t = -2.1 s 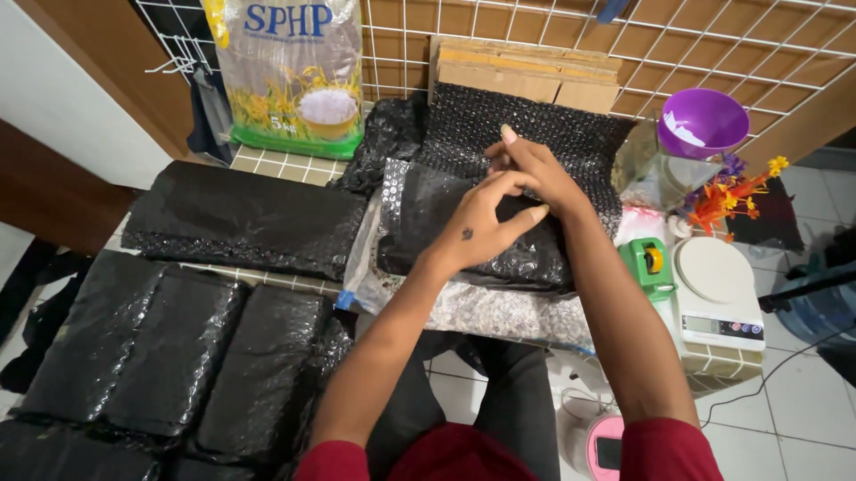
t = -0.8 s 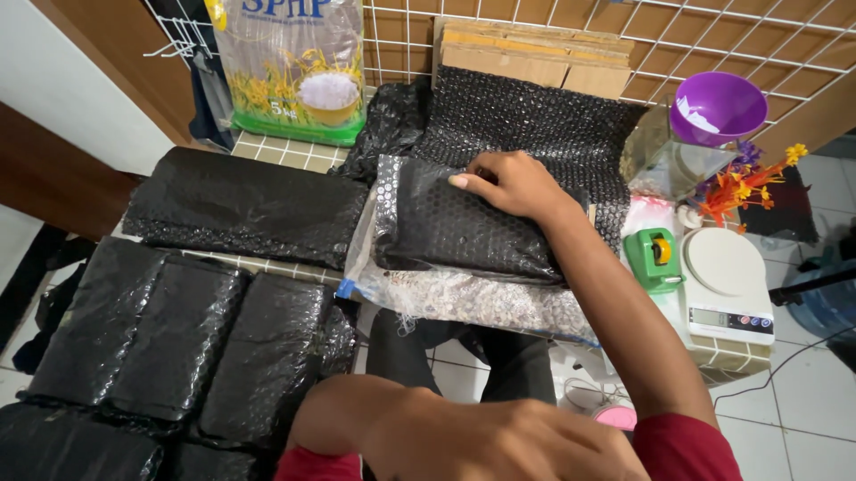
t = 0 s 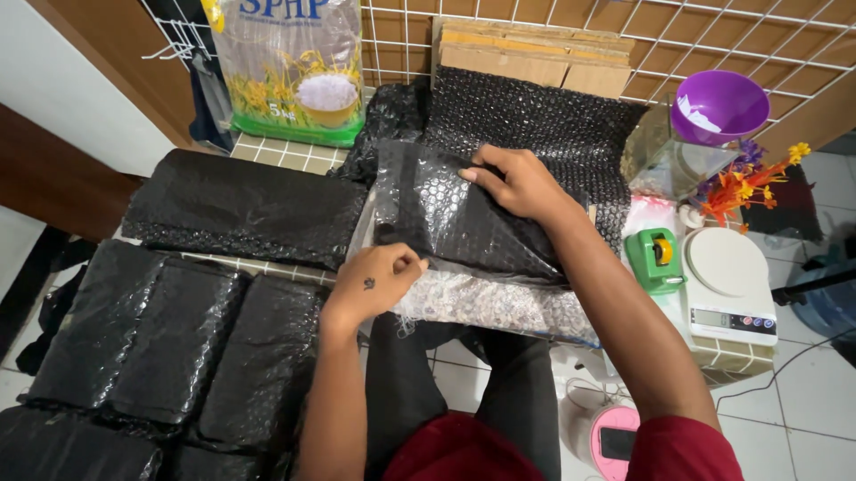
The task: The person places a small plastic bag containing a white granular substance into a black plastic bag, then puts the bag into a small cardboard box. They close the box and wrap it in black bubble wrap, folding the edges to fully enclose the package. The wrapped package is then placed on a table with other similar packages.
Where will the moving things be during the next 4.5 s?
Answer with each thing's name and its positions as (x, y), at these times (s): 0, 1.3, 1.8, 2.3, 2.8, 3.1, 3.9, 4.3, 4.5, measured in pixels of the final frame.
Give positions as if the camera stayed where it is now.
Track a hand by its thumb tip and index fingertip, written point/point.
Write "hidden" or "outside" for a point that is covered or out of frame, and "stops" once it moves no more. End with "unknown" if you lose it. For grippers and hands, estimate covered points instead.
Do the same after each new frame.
box wrapped in black bubble wrap: (484, 214) (500, 215) (501, 215) (505, 216) (506, 215) (503, 214) (505, 218) (500, 219) (498, 220)
left hand: (415, 267)/(420, 271) (452, 215)/(451, 235) (463, 208)/(450, 237) (454, 194)/(446, 173) (448, 191)/(436, 164) (444, 193)/(433, 165) (437, 193)/(430, 161) (444, 195)/(424, 158) (439, 194)/(421, 158)
right hand: (467, 179)/(474, 175) (465, 177)/(474, 175) (462, 176)/(473, 174) (467, 168)/(474, 144) (459, 171)/(480, 170) (456, 175)/(476, 169) (435, 182)/(452, 184) (437, 185)/(429, 177) (436, 188)/(430, 186)

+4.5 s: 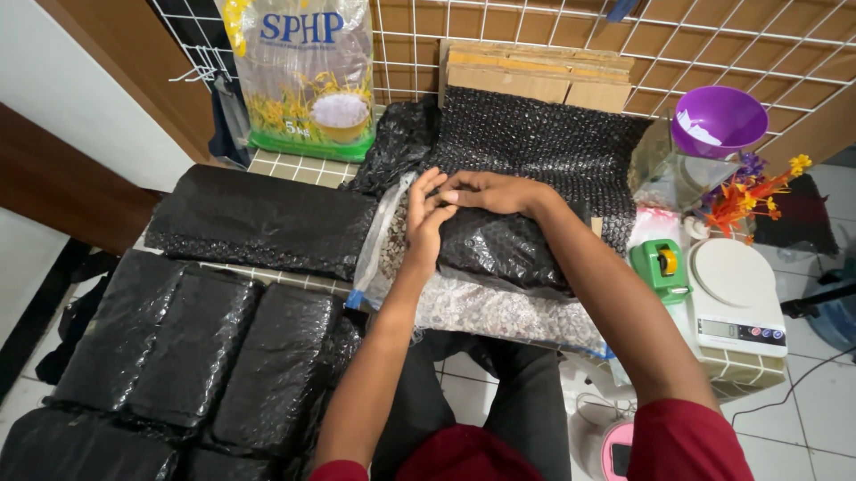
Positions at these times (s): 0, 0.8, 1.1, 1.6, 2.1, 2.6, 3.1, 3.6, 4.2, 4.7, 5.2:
box wrapped in black bubble wrap: (508, 231) (513, 237) (516, 238) (520, 238) (528, 242) stops
left hand: (451, 204)/(434, 170) (450, 229)/(456, 215) (455, 226)/(460, 206) (431, 229)/(428, 221) (461, 232)/(450, 220) (448, 211)/(449, 189) (462, 222)/(440, 183) (471, 171)/(464, 143) (465, 184)/(446, 124) (446, 191)/(442, 144) (503, 186)/(502, 148)
right hand: (448, 199)/(442, 197) (461, 202)/(456, 204) (465, 200)/(450, 202) (475, 203)/(465, 209) (494, 191)/(481, 195) (492, 197)/(477, 200) (486, 205)/(473, 206) (480, 215)/(469, 216) (479, 223)/(468, 223) (474, 234)/(466, 232) (477, 237)/(466, 232)

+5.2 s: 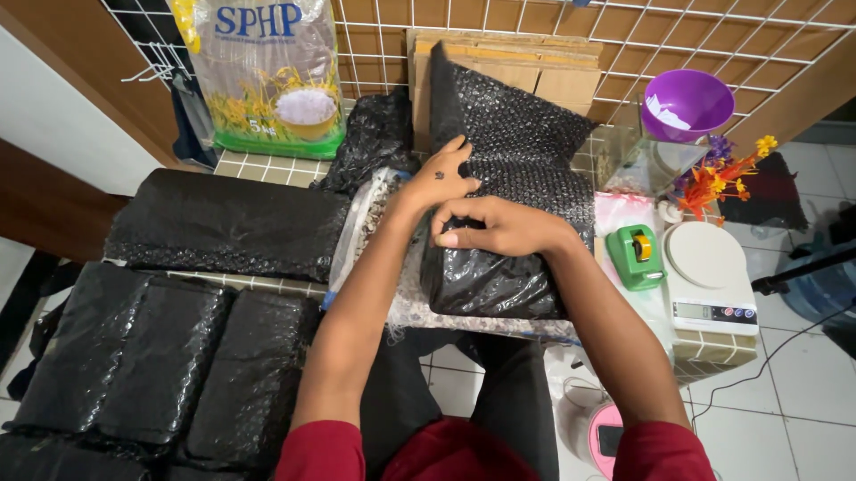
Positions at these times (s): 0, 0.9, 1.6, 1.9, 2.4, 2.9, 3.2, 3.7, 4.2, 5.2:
left hand: (473, 185)/(469, 147) (450, 230)/(458, 205) (444, 162)/(444, 149) (451, 169)/(461, 159) (454, 161)/(450, 137) (464, 164)/(455, 132) (478, 176)/(456, 122) (466, 129)/(466, 90) (470, 90)/(459, 34) (522, 237)/(535, 228)
right hand: (445, 245)/(434, 240) (463, 236)/(451, 230) (451, 242)/(438, 234) (449, 247)/(436, 238) (454, 248)/(440, 240) (452, 250)/(438, 241) (445, 259)/(432, 250) (430, 264)/(422, 255) (429, 257)/(422, 254) (439, 226)/(436, 218)

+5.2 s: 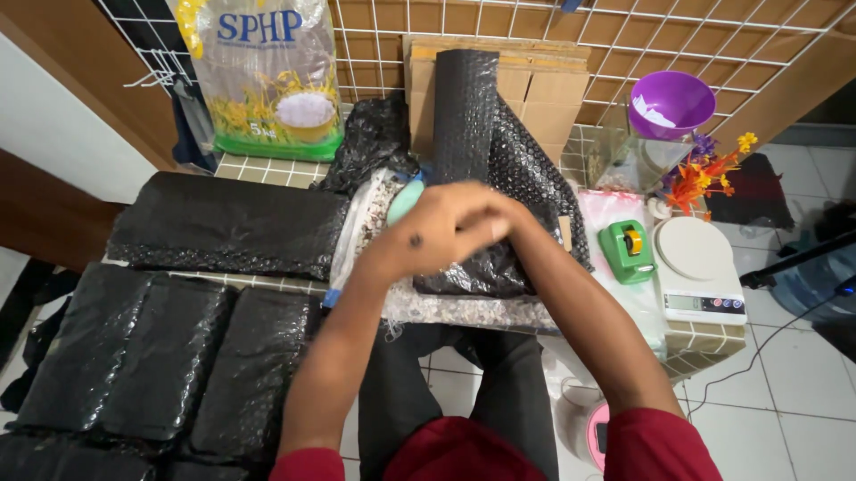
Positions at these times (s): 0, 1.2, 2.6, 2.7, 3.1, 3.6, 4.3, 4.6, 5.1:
box wrapped in black bubble wrap: (487, 232) (494, 236) (493, 263) (493, 263) (490, 263) (488, 264) (492, 248) stops
left hand: (501, 220)/(514, 212) (533, 273)/(524, 212) (536, 335)/(542, 279) (535, 335)/(543, 281) (534, 335)/(540, 279) (533, 335)/(537, 271) (530, 312)/(531, 238) stops
right hand: (428, 219)/(425, 211) (575, 264)/(557, 212) (573, 262)/(563, 252) (571, 257)/(558, 244) (568, 232)/(559, 237) (541, 231)/(545, 239) (561, 155)/(581, 164) (559, 160)/(564, 159) (556, 138)/(564, 147)

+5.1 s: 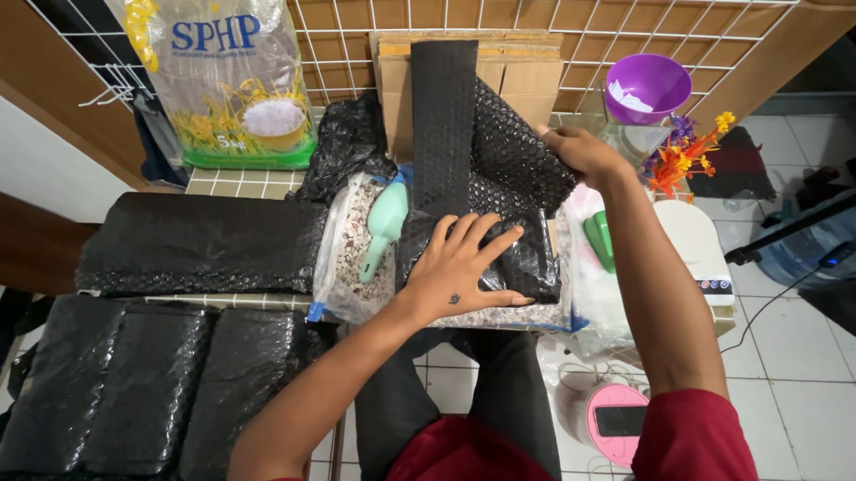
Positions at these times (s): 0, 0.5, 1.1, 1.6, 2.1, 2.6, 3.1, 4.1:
right hand: (537, 127)/(546, 136) (553, 135)/(556, 81) (578, 130)/(563, 64) (579, 126)/(557, 78) (561, 217)/(527, 217) (530, 215)/(518, 221) (497, 217)/(478, 223) (499, 213)/(501, 215)

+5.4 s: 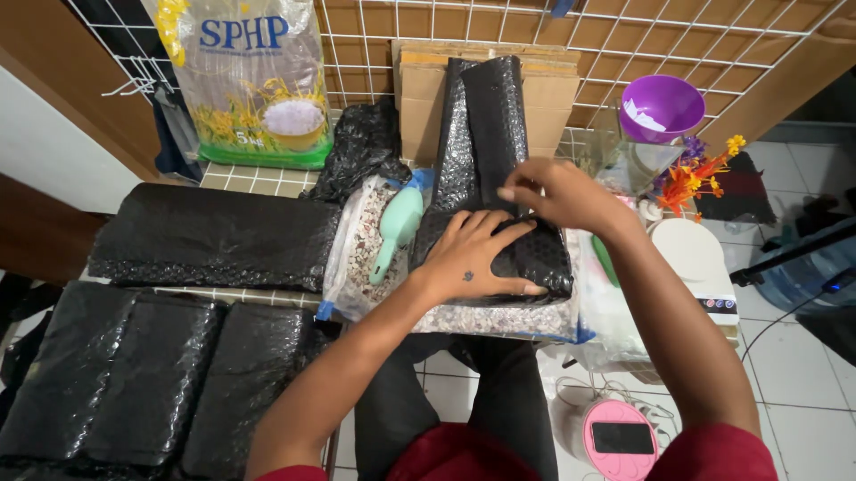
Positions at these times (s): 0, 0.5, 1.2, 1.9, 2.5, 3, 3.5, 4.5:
box wrapped in black bubble wrap: (491, 238) (490, 239) (486, 234) (484, 235) (486, 239) (487, 259) (486, 266) (484, 227)
left hand: (534, 293)/(530, 226) (483, 208)/(502, 194) (450, 203)/(420, 184) (450, 209)/(442, 196) (443, 222)/(448, 198) (440, 225)/(441, 218) (443, 275)/(453, 235) (443, 212)/(443, 201)
right hand: (509, 198)/(507, 193) (527, 206)/(518, 195) (524, 203)/(529, 174) (523, 199)/(532, 201) (533, 224)/(535, 211) (520, 226)/(526, 212) (526, 229)/(537, 220) (537, 206)/(535, 190)

